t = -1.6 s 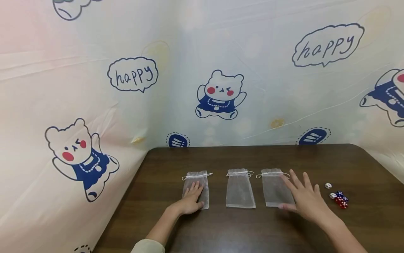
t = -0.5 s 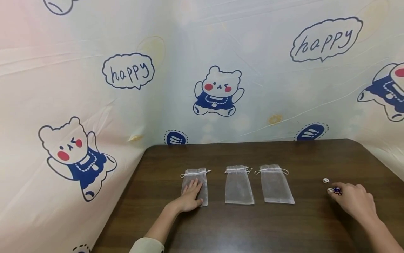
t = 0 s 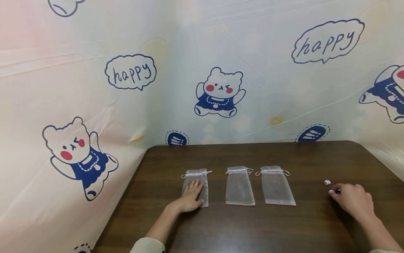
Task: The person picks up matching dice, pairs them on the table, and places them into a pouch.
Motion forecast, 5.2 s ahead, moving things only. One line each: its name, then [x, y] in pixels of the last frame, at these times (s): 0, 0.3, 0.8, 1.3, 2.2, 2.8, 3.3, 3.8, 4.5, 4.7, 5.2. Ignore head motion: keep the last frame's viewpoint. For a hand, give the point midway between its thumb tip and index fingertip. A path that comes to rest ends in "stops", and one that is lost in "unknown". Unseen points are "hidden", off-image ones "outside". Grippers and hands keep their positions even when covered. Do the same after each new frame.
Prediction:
white die: [331, 192] [331, 192] [324, 186] [309, 180] [284, 179] [260, 187] [252, 200] [251, 208] [253, 215] stops
right hand: [327, 193] [328, 194] [320, 188] [304, 181] [279, 181] [255, 188] [246, 202] [246, 210] [250, 206] [258, 198] [286, 179]

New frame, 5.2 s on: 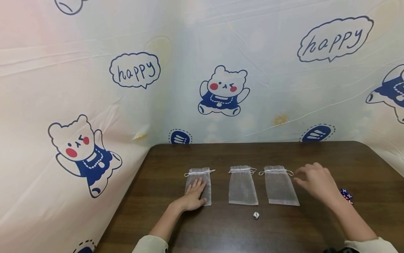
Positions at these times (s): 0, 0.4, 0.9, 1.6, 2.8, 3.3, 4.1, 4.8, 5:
white die: hidden hidden hidden [331, 183] [301, 173] [287, 177] [271, 192] [268, 206] [267, 208]
right hand: [290, 179] [309, 175] [323, 179] [329, 184] [298, 175] [282, 180] [266, 193] [263, 207] [262, 209]

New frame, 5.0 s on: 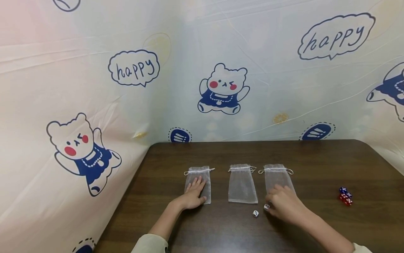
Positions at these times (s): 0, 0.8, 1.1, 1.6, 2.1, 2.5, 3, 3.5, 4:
sheer white drawstring pouch: [198, 184] [198, 184] [198, 184] [198, 184] [200, 182] [202, 179] [228, 180] [242, 191] [244, 191]
right hand: [261, 208] [261, 214] [261, 215] [260, 210] [259, 205] [259, 202] [253, 188] [245, 187] [245, 188]

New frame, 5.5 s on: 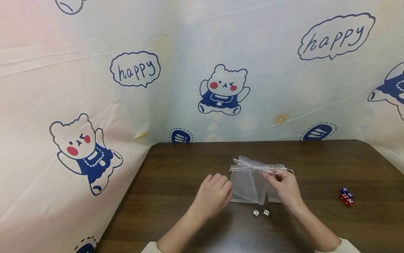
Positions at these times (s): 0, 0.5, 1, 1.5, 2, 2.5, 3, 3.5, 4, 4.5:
white die: [266, 213] [266, 213] [266, 213] [266, 213] [266, 213] [266, 213] [266, 212] [266, 212] [269, 197] [272, 176]
sheer white drawstring pouch: [251, 181] [245, 190] [245, 189] [242, 187] [239, 186] stops
left hand: [224, 186] [226, 174] [228, 181] [227, 180] [223, 179] [222, 179] [223, 179] [223, 179] stops
right hand: [259, 176] [253, 186] [249, 187] [248, 185] [251, 191] [255, 205] [258, 212] [261, 214] [263, 198] [267, 177]

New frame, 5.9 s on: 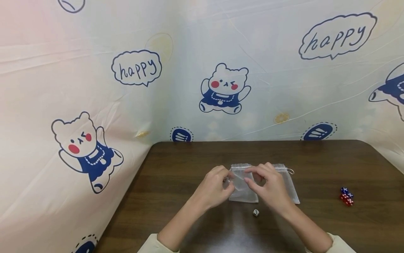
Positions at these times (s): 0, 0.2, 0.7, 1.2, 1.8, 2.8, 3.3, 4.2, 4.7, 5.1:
white die: [256, 212] [256, 212] [256, 212] [256, 212] [256, 211] [262, 201] [269, 178] [275, 165] [269, 161] [253, 168]
right hand: [240, 177] [244, 176] [250, 191] [249, 203] [251, 213] [258, 203] [265, 181] [272, 169] [266, 165] [250, 170]

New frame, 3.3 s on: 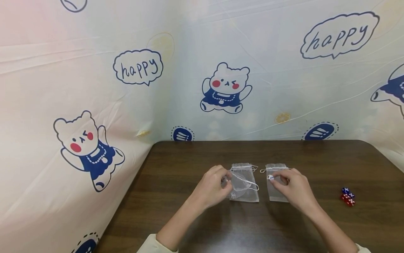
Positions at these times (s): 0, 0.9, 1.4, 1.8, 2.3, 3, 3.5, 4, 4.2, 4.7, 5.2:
white die: [270, 178] [276, 165] [270, 161] [255, 167] [247, 172] hidden hidden hidden hidden hidden hidden
left hand: [224, 181] [224, 181] [226, 182] [227, 183] [228, 183] [226, 181] [225, 179] [225, 179] [224, 179] [232, 186] [229, 181]
right hand: [266, 180] [273, 168] [267, 164] [251, 169] [242, 174] [242, 176] [250, 180] [246, 190] [247, 191] [257, 184] [263, 181]

